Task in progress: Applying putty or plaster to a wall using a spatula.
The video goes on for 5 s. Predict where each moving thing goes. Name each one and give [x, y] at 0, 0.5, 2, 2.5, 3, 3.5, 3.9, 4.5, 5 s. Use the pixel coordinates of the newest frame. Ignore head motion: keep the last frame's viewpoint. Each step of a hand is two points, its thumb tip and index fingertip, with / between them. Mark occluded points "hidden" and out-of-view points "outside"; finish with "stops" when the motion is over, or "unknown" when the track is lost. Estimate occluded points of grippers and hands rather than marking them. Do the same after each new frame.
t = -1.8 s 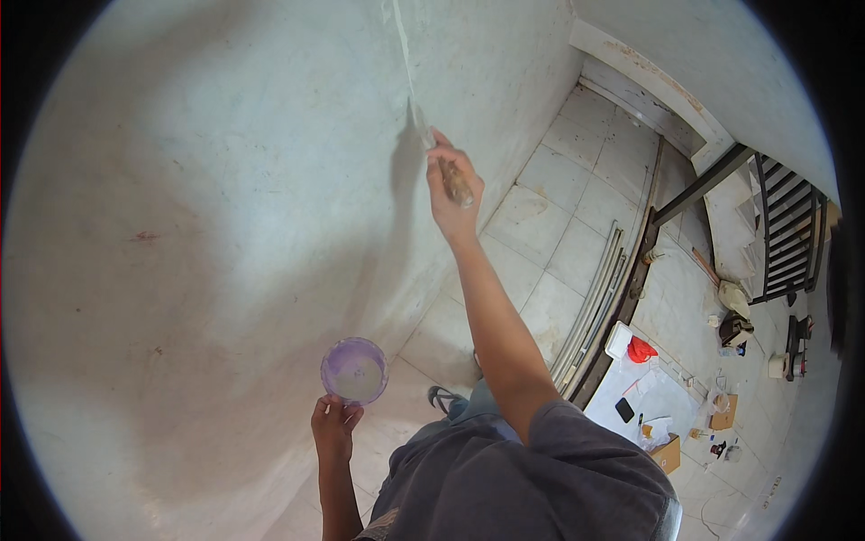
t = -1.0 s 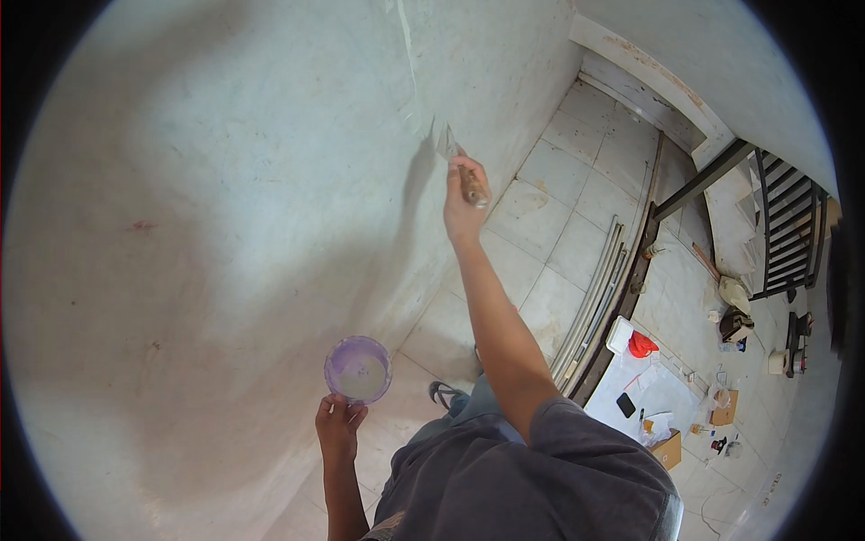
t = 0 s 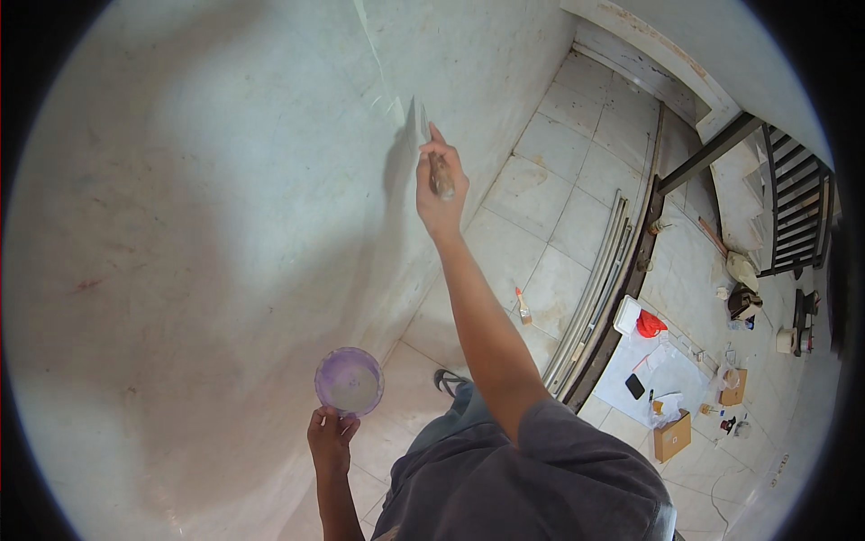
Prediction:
putty knife with wooden handle: [432, 150] [407, 159] [420, 168] [401, 151] [408, 144] [395, 111] [339, 165] [391, 145] [381, 163]
left hand: [329, 409]/[335, 413] [331, 410]/[337, 414] [334, 404]/[339, 408] [338, 396]/[344, 399] stops
right hand: [423, 164]/[420, 153] [402, 165]/[397, 157] [411, 166]/[407, 162] [397, 155]/[390, 144] [407, 153]/[401, 144] [381, 130]/[383, 109] [335, 180]/[332, 163] [385, 151]/[381, 138] [380, 169]/[376, 156]

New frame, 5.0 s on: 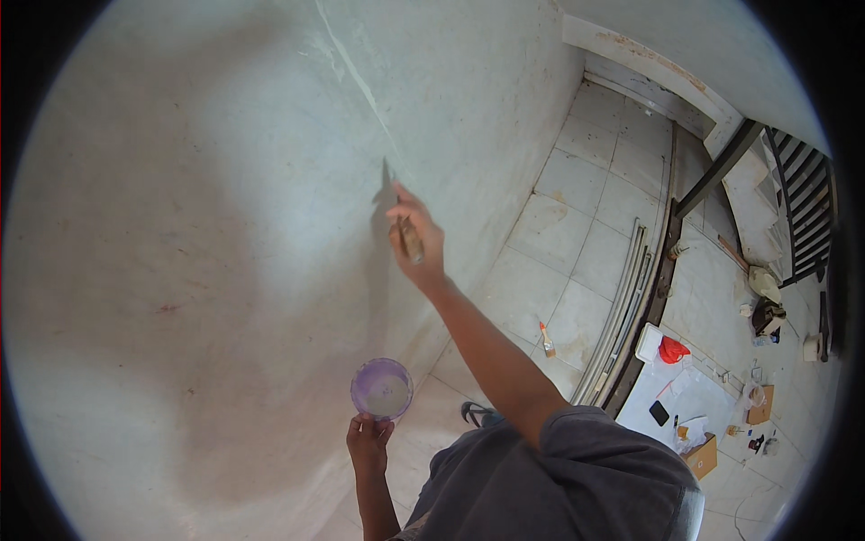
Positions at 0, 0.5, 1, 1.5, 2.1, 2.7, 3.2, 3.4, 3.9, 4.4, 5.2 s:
purple plastic bowl of putty: [381, 390] [384, 387] [383, 383] [382, 379] [376, 374] [371, 388] [385, 359] [387, 355] [419, 294] [482, 283] [492, 296]
putty knife with wooden handle: [401, 216] [421, 210] [426, 181] [413, 116] [318, 35] [267, 15] [501, 201] [525, 229] [521, 210] [505, 289] [515, 290]
left hand: [365, 414]/[369, 416] [364, 413]/[369, 415] [368, 408]/[373, 410] [369, 402]/[373, 403] [364, 397]/[364, 397] [369, 413]/[370, 414] [368, 388]/[367, 387] [381, 398]/[384, 398] [404, 330]/[408, 334] [463, 312]/[467, 314] [475, 316]/[478, 319]
right hand: [401, 221]/[397, 211] [413, 218]/[407, 211] [421, 192]/[415, 180] [402, 121]/[399, 111] [295, 46]/[294, 43] [282, 5]/[270, 1] [523, 198]/[518, 191] [537, 223]/[536, 217] [528, 210]/[519, 200] [513, 287]/[494, 279] [516, 295]/[508, 294]

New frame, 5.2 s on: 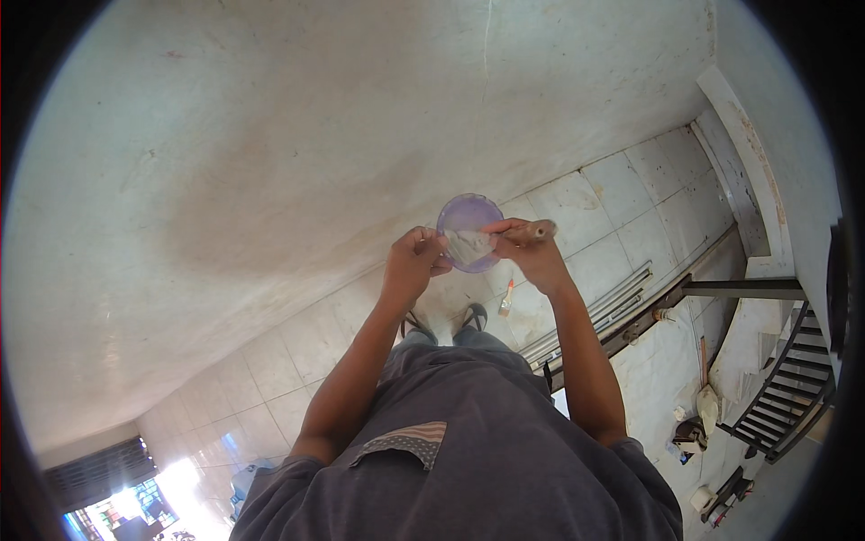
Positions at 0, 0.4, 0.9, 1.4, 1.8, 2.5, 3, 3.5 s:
purple plastic bowl of putty: [470, 231] [457, 229] [382, 235] [362, 231] [367, 233] [362, 242] [362, 246] [344, 248]
putty knife with wooden handle: [495, 239] [525, 226] [506, 168] [505, 151] [511, 124] [524, 110] [514, 145] [475, 131]
left hand: [443, 239]/[444, 243] [430, 244]/[430, 247] [356, 254]/[358, 259] [334, 248]/[334, 253] [338, 249]/[341, 256] [334, 259]/[337, 266] [335, 262]/[336, 268] [319, 260]/[320, 265]
right hand: [493, 245]/[487, 238] [535, 223]/[523, 215] [512, 164]/[505, 156] [518, 140]/[505, 142] [520, 113]/[512, 118] [535, 102]/[528, 108] [519, 141]/[520, 131] [468, 133]/[475, 122]

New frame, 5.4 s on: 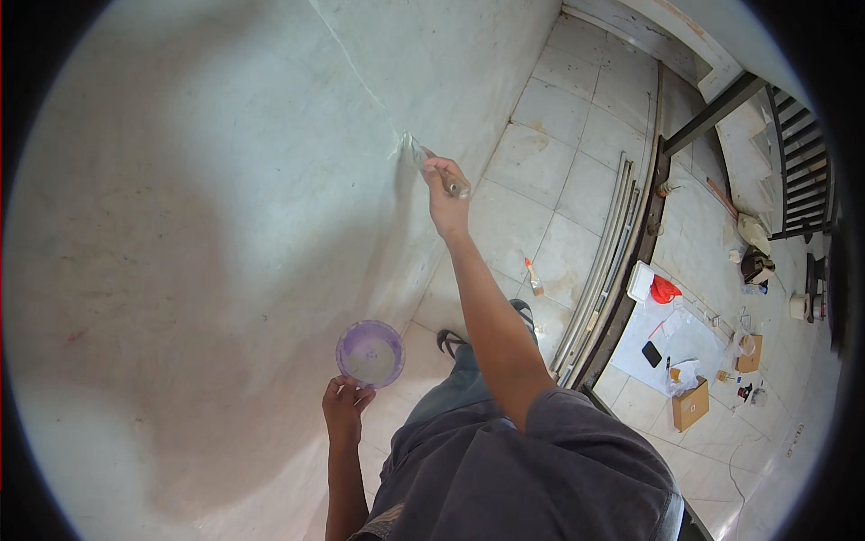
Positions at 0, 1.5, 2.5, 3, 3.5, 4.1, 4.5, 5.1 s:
putty knife with wooden handle: [435, 166] [381, 158] [400, 174] [432, 163] [417, 190] [433, 175] [439, 178] [386, 190]
right hand: [433, 169]/[427, 165] [369, 169]/[372, 152] [394, 183]/[388, 173] [427, 167]/[424, 162] [416, 194]/[412, 188] [426, 176]/[421, 171] [435, 183]/[432, 176] [373, 205]/[378, 191]

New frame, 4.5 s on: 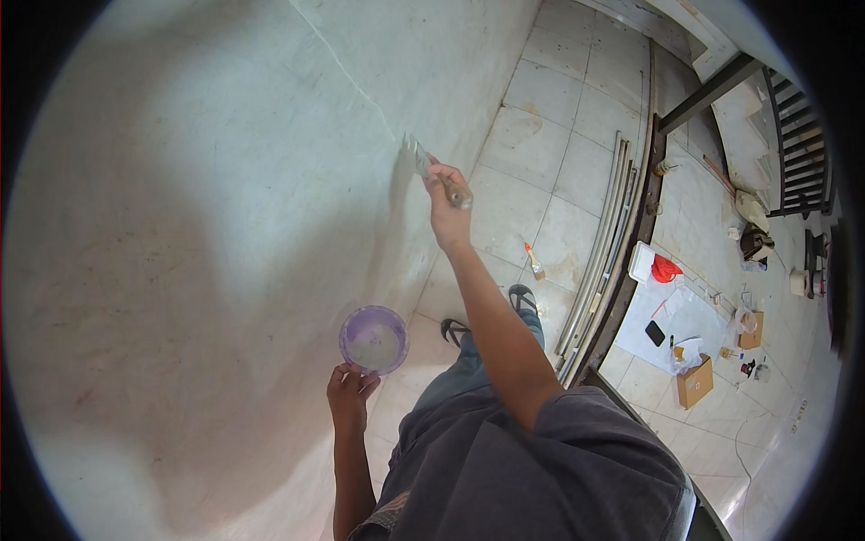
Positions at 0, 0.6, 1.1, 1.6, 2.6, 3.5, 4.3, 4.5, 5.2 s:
purple plastic bowl of putty: [373, 339] [366, 346] [369, 340] [369, 338] [370, 341] [370, 341] [369, 342] [376, 332] [423, 262]
putty knife with wooden handle: [437, 173] [382, 189] [429, 177] [437, 160] [431, 156] [429, 163] [428, 185] [425, 191] [472, 261]
left hand: [355, 365]/[356, 369] [349, 371]/[351, 373] [351, 367]/[354, 370] [350, 365]/[353, 369] [350, 367]/[353, 370] [352, 367]/[355, 370] [351, 368]/[354, 370] [355, 359]/[359, 360] [402, 291]/[404, 292]
right hand: [432, 178]/[429, 172] [370, 205]/[374, 191] [425, 173]/[426, 171] [433, 159]/[431, 156] [424, 157]/[425, 152] [422, 171]/[421, 167] [424, 183]/[421, 179] [419, 184]/[415, 182] [473, 263]/[470, 253]

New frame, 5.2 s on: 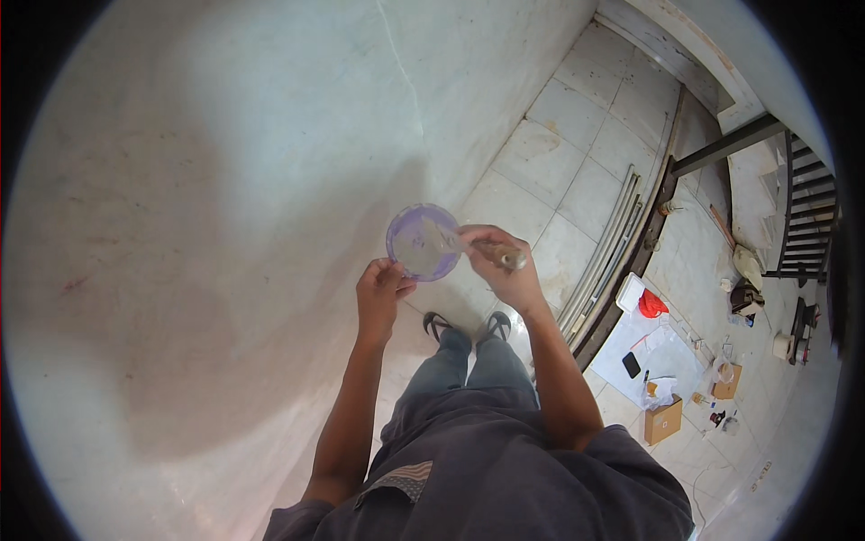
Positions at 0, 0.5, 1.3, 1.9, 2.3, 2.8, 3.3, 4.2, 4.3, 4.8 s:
purple plastic bowl of putty: [423, 242] [477, 234] [457, 225] [449, 228] [454, 227] [457, 228] [456, 227] [459, 231] stops
putty knife with wooden handle: [472, 246] [482, 249] [481, 203] [469, 179] [453, 154] [468, 137] [460, 146] [470, 185] [469, 192] [458, 198]
left hand: [398, 265]/[400, 267] [458, 258]/[457, 259] [441, 237]/[441, 237] [435, 238]/[436, 238] [439, 236]/[440, 235] [440, 237]/[441, 237] [440, 236]/[440, 235] [443, 238]/[444, 237] [446, 239]/[446, 239] [451, 241]/[450, 241]
right hand: [473, 248]/[471, 238] [483, 253]/[480, 243] [493, 205]/[486, 199] [476, 178]/[470, 172] [460, 147]/[455, 153] [468, 132]/[464, 134] [464, 139]/[459, 145] [476, 181]/[470, 179] [472, 190]/[469, 187] [456, 197]/[455, 194]

